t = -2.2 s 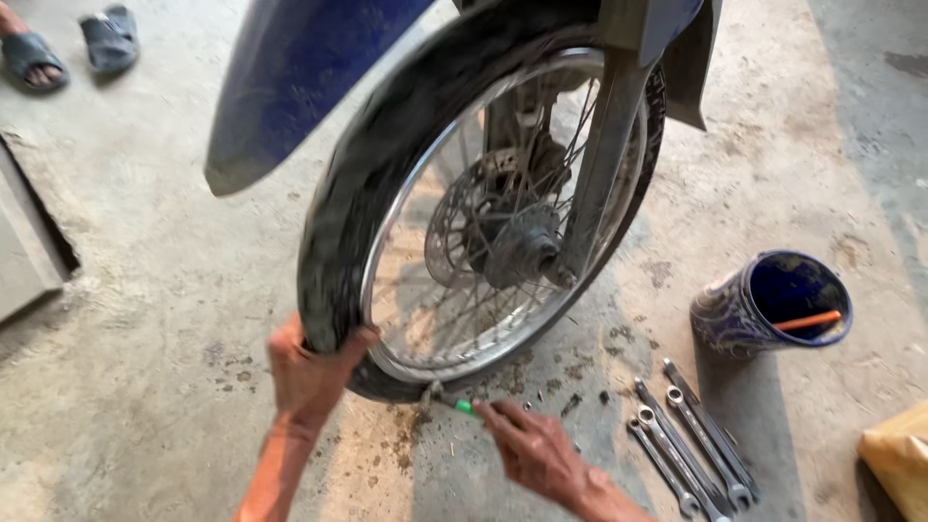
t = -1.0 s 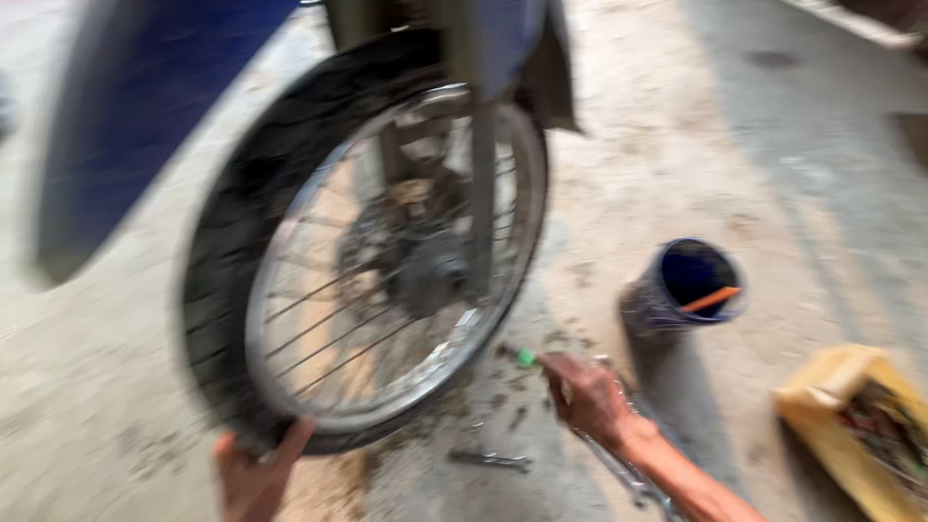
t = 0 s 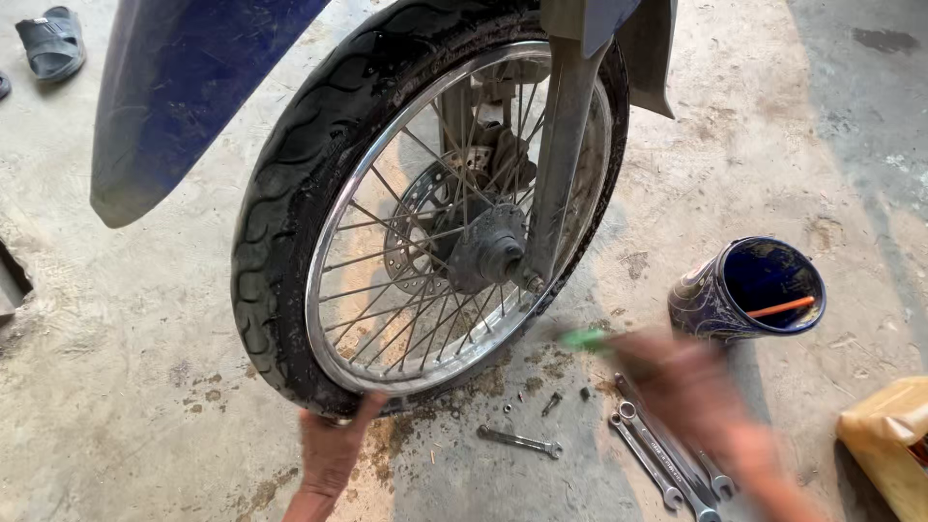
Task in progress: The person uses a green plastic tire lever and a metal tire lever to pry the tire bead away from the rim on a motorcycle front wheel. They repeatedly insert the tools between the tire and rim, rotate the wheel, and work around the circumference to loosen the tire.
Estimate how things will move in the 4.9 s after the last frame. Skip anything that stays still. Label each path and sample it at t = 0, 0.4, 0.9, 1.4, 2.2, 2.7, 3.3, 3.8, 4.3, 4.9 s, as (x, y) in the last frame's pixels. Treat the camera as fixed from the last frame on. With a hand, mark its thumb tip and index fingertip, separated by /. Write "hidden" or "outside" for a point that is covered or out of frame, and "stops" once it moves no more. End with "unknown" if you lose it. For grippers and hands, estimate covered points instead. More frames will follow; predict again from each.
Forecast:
spoked motorcycle wheel with black tire: (432, 212) (426, 210) (424, 211) (398, 203) (407, 206) (417, 212) (474, 205) (440, 200) (427, 208) (417, 207)
green-handled brush: (587, 339) (484, 391) (460, 405) (795, 289) (763, 302) (763, 302) (763, 302) hidden hidden hidden
flat metal tire lever: (687, 413) (687, 413) (687, 413) (687, 413) (693, 414) (584, 398) (510, 382) (447, 413) (434, 452) (451, 443)
left hand: (383, 393)/(362, 367) (323, 365)/(300, 352) (325, 358)/(307, 345) (321, 358)/(272, 346) (330, 359)/(296, 346) (363, 398)/(352, 387) (332, 277)/(281, 272) (402, 379)/(388, 363) (386, 388)/(374, 373) (373, 392)/(368, 375)
right hand: (619, 364)/(598, 350) (510, 414)/(490, 389) (489, 412)/(468, 395) (810, 298)/(802, 289) (695, 416)/(710, 391) (591, 414)/(592, 394) (507, 386)/(510, 373) (455, 416)/(437, 413) (441, 466)/(433, 456) (431, 457)/(432, 449)

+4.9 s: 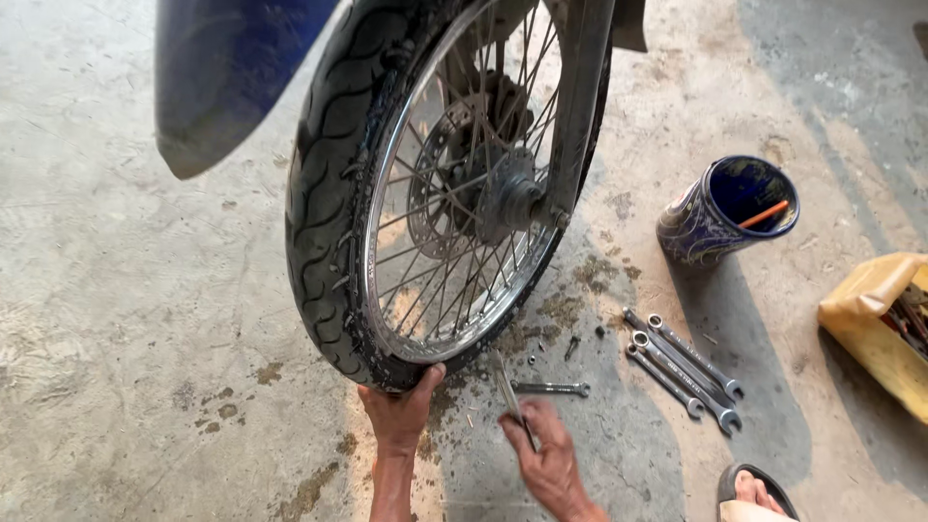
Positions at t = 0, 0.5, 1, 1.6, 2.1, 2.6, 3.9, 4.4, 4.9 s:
flat metal tire lever: (513, 405) (505, 410) (506, 399) (486, 404) (443, 404) (503, 407) (444, 418) (493, 400) (455, 414)
left hand: (436, 364)/(424, 351) (444, 367)/(430, 350) (445, 369)/(424, 345) (440, 368)/(416, 350) (428, 365)/(421, 354) (442, 376)/(403, 339) (414, 358)/(404, 353) (435, 363)/(429, 352) (420, 369)/(411, 359)
right hand: (504, 417)/(501, 411) (503, 449)/(499, 433) (520, 414)/(507, 406) (475, 404)/(467, 396) (436, 403)/(420, 386) (503, 417)/(489, 421) (448, 419)/(433, 445) (485, 398)/(487, 432) (457, 419)/(458, 446)

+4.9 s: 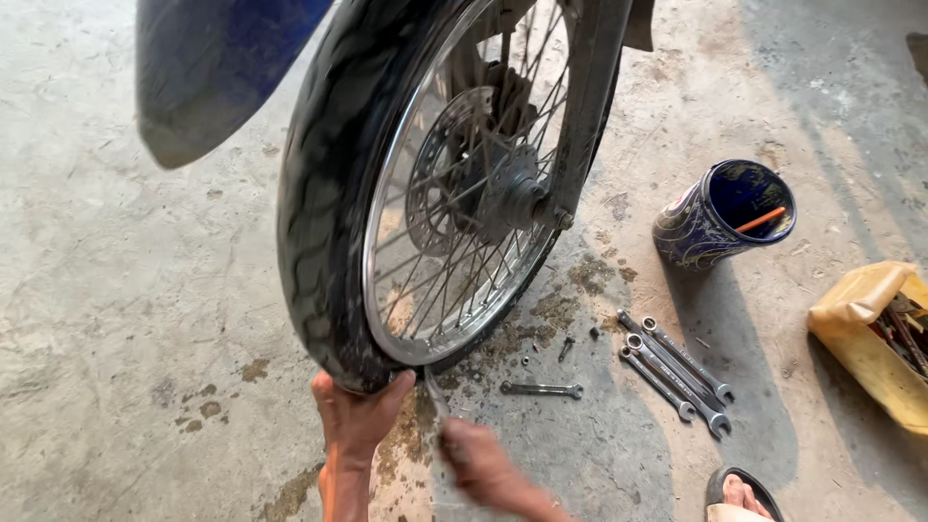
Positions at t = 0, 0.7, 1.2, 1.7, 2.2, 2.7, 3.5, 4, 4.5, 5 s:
flat metal tire lever: (442, 418) (482, 435) (469, 443) (491, 416) (472, 418) (516, 413) (477, 428) (517, 412) (539, 387) (540, 375)
left hand: (408, 373)/(398, 362) (454, 382)/(442, 361) (453, 371)/(429, 353) (450, 362)/(422, 342) (438, 364)/(417, 343) (442, 367)/(421, 342) (443, 365)/(424, 343) (444, 368)/(424, 344) (451, 378)/(441, 358) (452, 382)/(432, 353)
right hand: (444, 423)/(445, 449) (481, 462)/(470, 437) (488, 447)/(493, 417) (506, 443)/(494, 429) (480, 432)/(474, 402) (560, 416)/(572, 391) (482, 450)/(485, 421) (538, 432)/(547, 408) (632, 357)/(608, 374) (631, 310)/(607, 342)

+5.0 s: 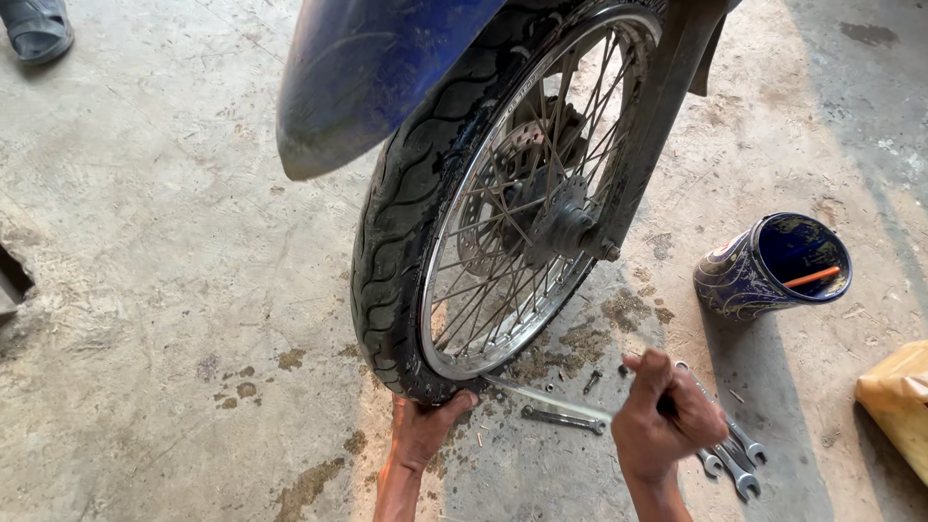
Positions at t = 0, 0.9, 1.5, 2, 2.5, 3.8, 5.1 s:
flat metal tire lever: (563, 405) (514, 429) (514, 429) (537, 391) (541, 391) (507, 432) (528, 409)
left hand: (472, 399)/(457, 367) (474, 380)/(461, 365) (477, 386)/(465, 367) (476, 384)/(464, 362) (472, 382)/(454, 358) (468, 376)/(448, 351) (478, 377)/(467, 361)
right hand: (662, 352)/(635, 381) (532, 455)/(529, 427) (522, 441)/(522, 432) (533, 396)/(534, 393) (547, 401)/(547, 405) (510, 434)/(508, 429) (536, 427)/(544, 444)

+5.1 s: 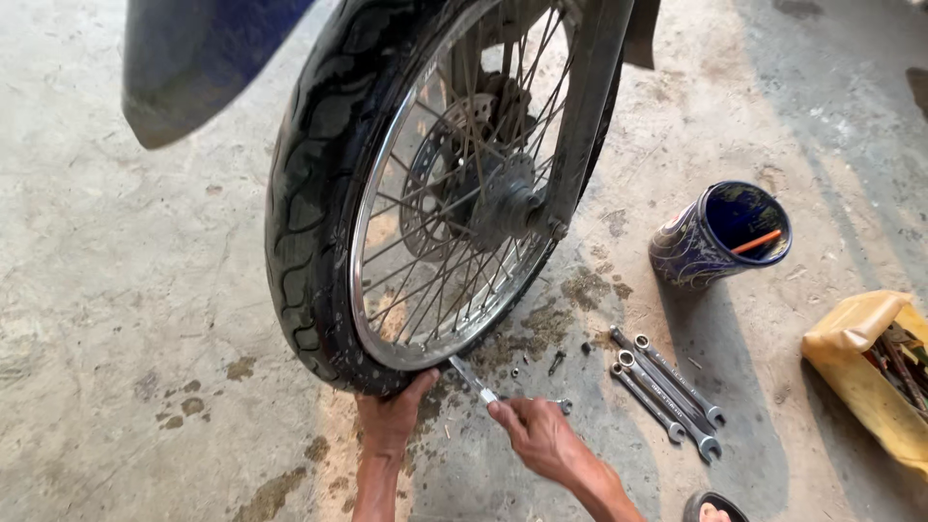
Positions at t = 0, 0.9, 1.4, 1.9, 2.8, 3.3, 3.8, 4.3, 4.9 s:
spoked motorcycle wheel with black tire: (442, 177) (447, 176) (444, 176) (443, 181) (421, 175) (407, 174) (398, 183) (423, 177) (453, 175)
flat metal tire lever: (489, 397) (525, 392) (529, 367) (512, 380) (488, 398) (501, 450) (515, 425) stops
left hand: (434, 370)/(423, 354) (434, 375)/(419, 353) (441, 382)/(427, 361) (437, 381)/(415, 348) (431, 367)/(404, 344) (411, 365)/(380, 338) (442, 324)/(401, 304) (433, 354)/(392, 325) (412, 365)/(401, 351)
right hand: (497, 414)/(508, 430) (633, 374)/(587, 375) (604, 300)/(568, 325) (557, 209)/(551, 244) (500, 395)/(497, 400) (511, 455)/(530, 466) (727, 228)/(729, 200) (711, 232)/(729, 226) (627, 330)/(607, 317)

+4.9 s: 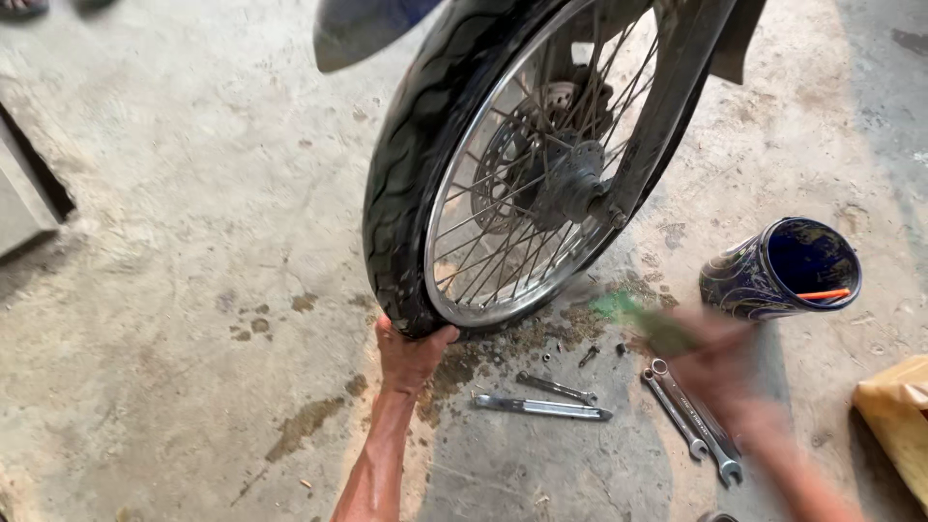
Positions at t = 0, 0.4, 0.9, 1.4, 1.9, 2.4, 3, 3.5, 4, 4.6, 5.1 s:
spoked motorcycle wheel with black tire: (525, 157) (528, 145) (502, 148) (496, 152) (494, 147) (496, 153) (524, 147) stops
green-handled brush: (621, 307) (493, 363) (823, 277) (835, 257) stops
flat metal tire lever: (701, 385) (701, 385) (701, 385) (701, 385) (687, 386) (643, 372) (588, 354) (473, 386) (501, 372) (539, 368) (551, 311)
left hand: (458, 321)/(451, 308) (424, 275)/(404, 270) (433, 319)/(429, 307) (438, 322)/(424, 295) (440, 324)/(429, 305) (444, 326)/(431, 308) (455, 326)/(442, 309) (449, 319)/(454, 323) (451, 323)/(441, 309) (458, 334)/(452, 321) (461, 340)/(455, 323)
right hand: (666, 328)/(647, 311) (511, 386)/(503, 361) (816, 288)/(819, 297) (695, 400)/(697, 387) (689, 386)/(700, 380) (803, 264)/(798, 260) (602, 375)/(596, 355) (471, 401)/(473, 380) (509, 403)/(512, 384) (604, 367)/(580, 369) (635, 237)/(603, 257)

